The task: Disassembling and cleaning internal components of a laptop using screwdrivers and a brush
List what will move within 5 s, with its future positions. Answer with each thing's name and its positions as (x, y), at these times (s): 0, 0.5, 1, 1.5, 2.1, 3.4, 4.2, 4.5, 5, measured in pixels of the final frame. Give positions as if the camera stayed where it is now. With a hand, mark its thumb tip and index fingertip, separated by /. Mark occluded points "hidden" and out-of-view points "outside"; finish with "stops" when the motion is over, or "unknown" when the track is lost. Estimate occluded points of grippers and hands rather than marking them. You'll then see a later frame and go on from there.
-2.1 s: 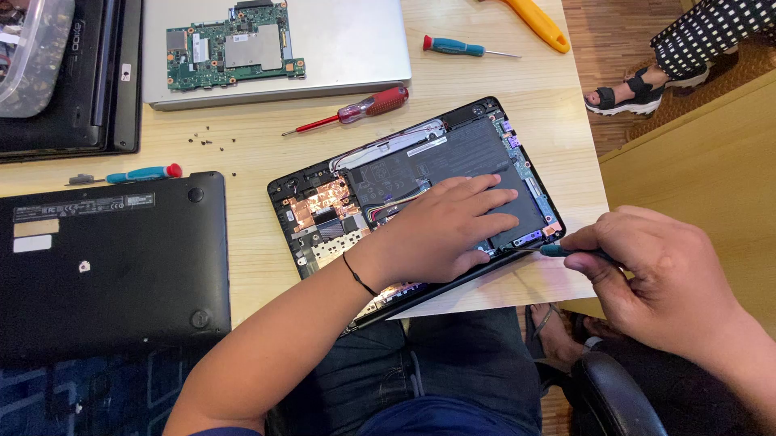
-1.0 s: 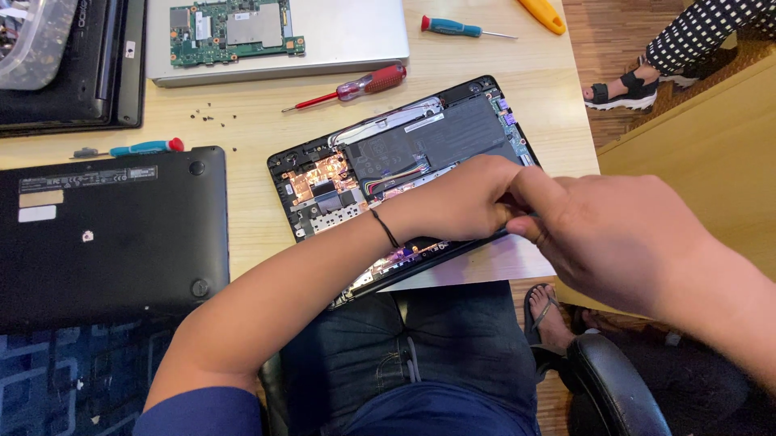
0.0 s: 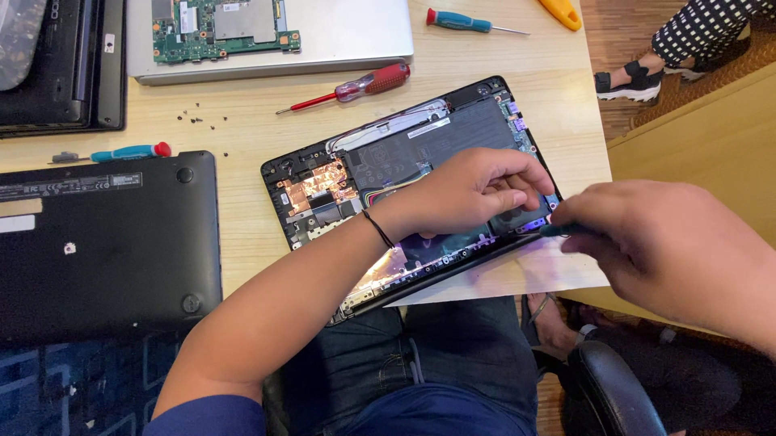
teal precision screwdriver with red cap: (563, 230) (571, 229) (580, 228) (588, 227) (615, 202) (618, 220) (550, 132) (518, 120) (471, 102)
red screwdriver with clear neck: (352, 91) (352, 91) (352, 91) (352, 91) (352, 91) (352, 91) (352, 91) (352, 91) (331, 68)
left hand: (518, 198)/(549, 196) (522, 231)/(541, 235) (528, 235)/(524, 242) (530, 187)/(538, 182) (474, 230)/(546, 204) (486, 241)/(542, 184) (512, 161)/(492, 162) (433, 122)/(438, 112) (421, 114)/(439, 106)
right hand: (571, 248)/(551, 227) (545, 246)/(545, 217) (527, 231)/(555, 211) (596, 228)/(598, 225) (633, 213)/(629, 194) (630, 235)/(610, 217) (570, 69)/(555, 75) (431, 40)/(416, 32) (352, 76)/(360, 67)

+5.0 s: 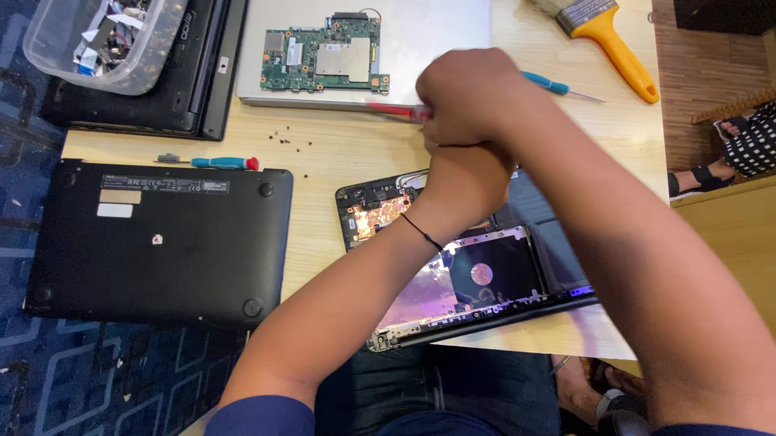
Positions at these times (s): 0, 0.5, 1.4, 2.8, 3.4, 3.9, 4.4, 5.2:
teal precision screwdriver with red cap: (548, 165) (509, 143) stops
red screwdriver with clear neck: (415, 113) (692, 250) (656, 319) (625, 317) (628, 305) (630, 307) (629, 309) (731, 290)
left hand: (489, 164)/(507, 158) (470, 152)/(479, 140) (546, 246)/(573, 212) (615, 324)/(637, 328) (621, 325)/(621, 313) (619, 338)/(631, 311) (630, 355)/(641, 310) (591, 267)/(579, 265)
right hand: (435, 125)/(442, 116) (680, 263)/(669, 246) (660, 334)/(656, 330) (711, 354)/(631, 322) (649, 333)/(622, 313) (642, 328)/(674, 285) (654, 331)/(653, 296) outside

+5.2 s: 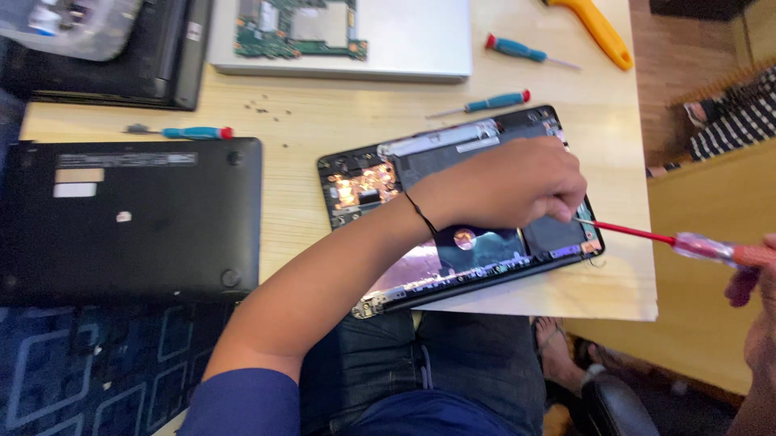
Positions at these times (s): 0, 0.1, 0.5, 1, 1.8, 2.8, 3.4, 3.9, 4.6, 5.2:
red screwdriver with clear neck: (701, 247) (696, 238) (687, 229) (671, 234) (678, 137) (639, 151) (630, 151) (629, 147) (637, 146) (645, 136)
left hand: (569, 218)/(557, 216) (522, 176)/(507, 175) (307, 140)/(313, 136) (292, 157)/(304, 145) (489, 247)/(502, 233) (458, 299)/(493, 264) (617, 155)/(645, 153) (638, 182)/(600, 151) (641, 155)/(643, 155) (642, 165)/(636, 148)
right hand: (768, 262)/(760, 241) (761, 258)/(754, 231) (754, 231)/(723, 223) (732, 223)/(717, 210) (719, 132)/(774, 122) (635, 146)/(695, 149) (651, 135)/(656, 132) (646, 125)/(672, 128) (688, 160)/(638, 136) (661, 142)/(666, 117)

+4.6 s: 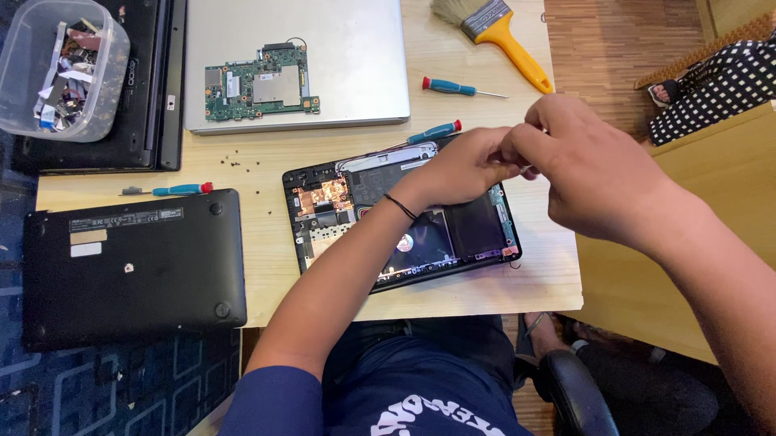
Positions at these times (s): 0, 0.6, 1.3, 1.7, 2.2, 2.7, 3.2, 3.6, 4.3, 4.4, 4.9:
red screwdriver with clear neck: (521, 163) (526, 156) (533, 169) (577, 174) (579, 220) (578, 226) (559, 213) (565, 212) (574, 212) stops
left hand: (527, 170)/(528, 169) (534, 176)/(527, 163) (539, 191)/(538, 164) (485, 179)/(490, 176) (484, 185)/(497, 181) (485, 188)/(492, 177) (470, 171)/(478, 177) (478, 178)/(487, 183) (500, 188)/(512, 193) stops
right hand: (557, 172)/(519, 157) (530, 163)/(529, 144) (542, 167)/(545, 143) (617, 160)/(613, 162) (618, 217)/(618, 224) (618, 228)/(616, 232) (596, 215)/(588, 219) (603, 216)/(598, 220) (613, 218)/(612, 223) stops

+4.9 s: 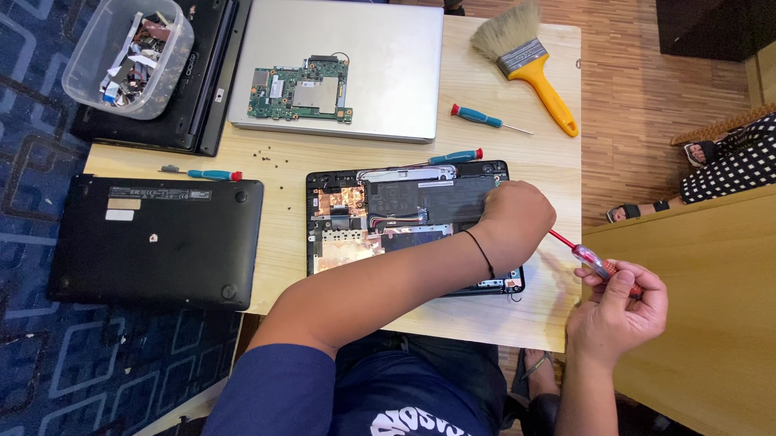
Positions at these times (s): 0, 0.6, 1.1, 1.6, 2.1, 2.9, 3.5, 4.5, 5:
red screwdriver with clear neck: (587, 256) (586, 255) (578, 258) (568, 235) (555, 210) (540, 208) (533, 192) (601, 216) (571, 224)
left hand: (513, 218)/(525, 224) (506, 219)/(519, 221) (491, 199)/(496, 200) (486, 198)/(495, 204) (497, 195)/(519, 196) (507, 205)/(526, 201) (544, 220)/(538, 198) (500, 211)/(508, 202) (461, 209)/(465, 209)
right hand: (628, 267)/(623, 272) (625, 266)/(621, 270) (621, 273)/(612, 270) (611, 237)/(602, 240) (592, 211)/(575, 218) (555, 202)/(554, 205) (530, 210)/(530, 191) (638, 219)/(642, 224) (605, 231)/(599, 228)

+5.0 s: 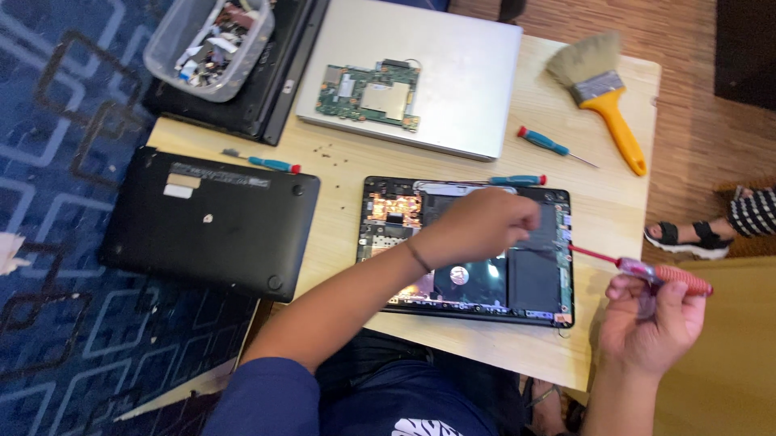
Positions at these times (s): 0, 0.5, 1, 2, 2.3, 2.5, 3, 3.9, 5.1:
red screwdriver with clear neck: (635, 268) (623, 270) (625, 275) (544, 188) (538, 182) (541, 183) (529, 166) (545, 172) (537, 174)
left hand: (522, 235)/(526, 235) (348, 199)/(345, 200) (326, 206)/(337, 198) (430, 175)/(463, 160) (443, 140)/(455, 133) (511, 169)/(537, 150) (541, 191)/(533, 171) (547, 191)/(542, 171) (548, 212)/(539, 183)
right hand: (674, 281)/(665, 275) (661, 281)/(652, 278) (648, 270)/(685, 264) (558, 194)/(574, 181) (550, 168)/(586, 179) (558, 175)/(587, 176) (540, 187)/(541, 177) (548, 173)/(581, 169) (557, 197)/(542, 178)

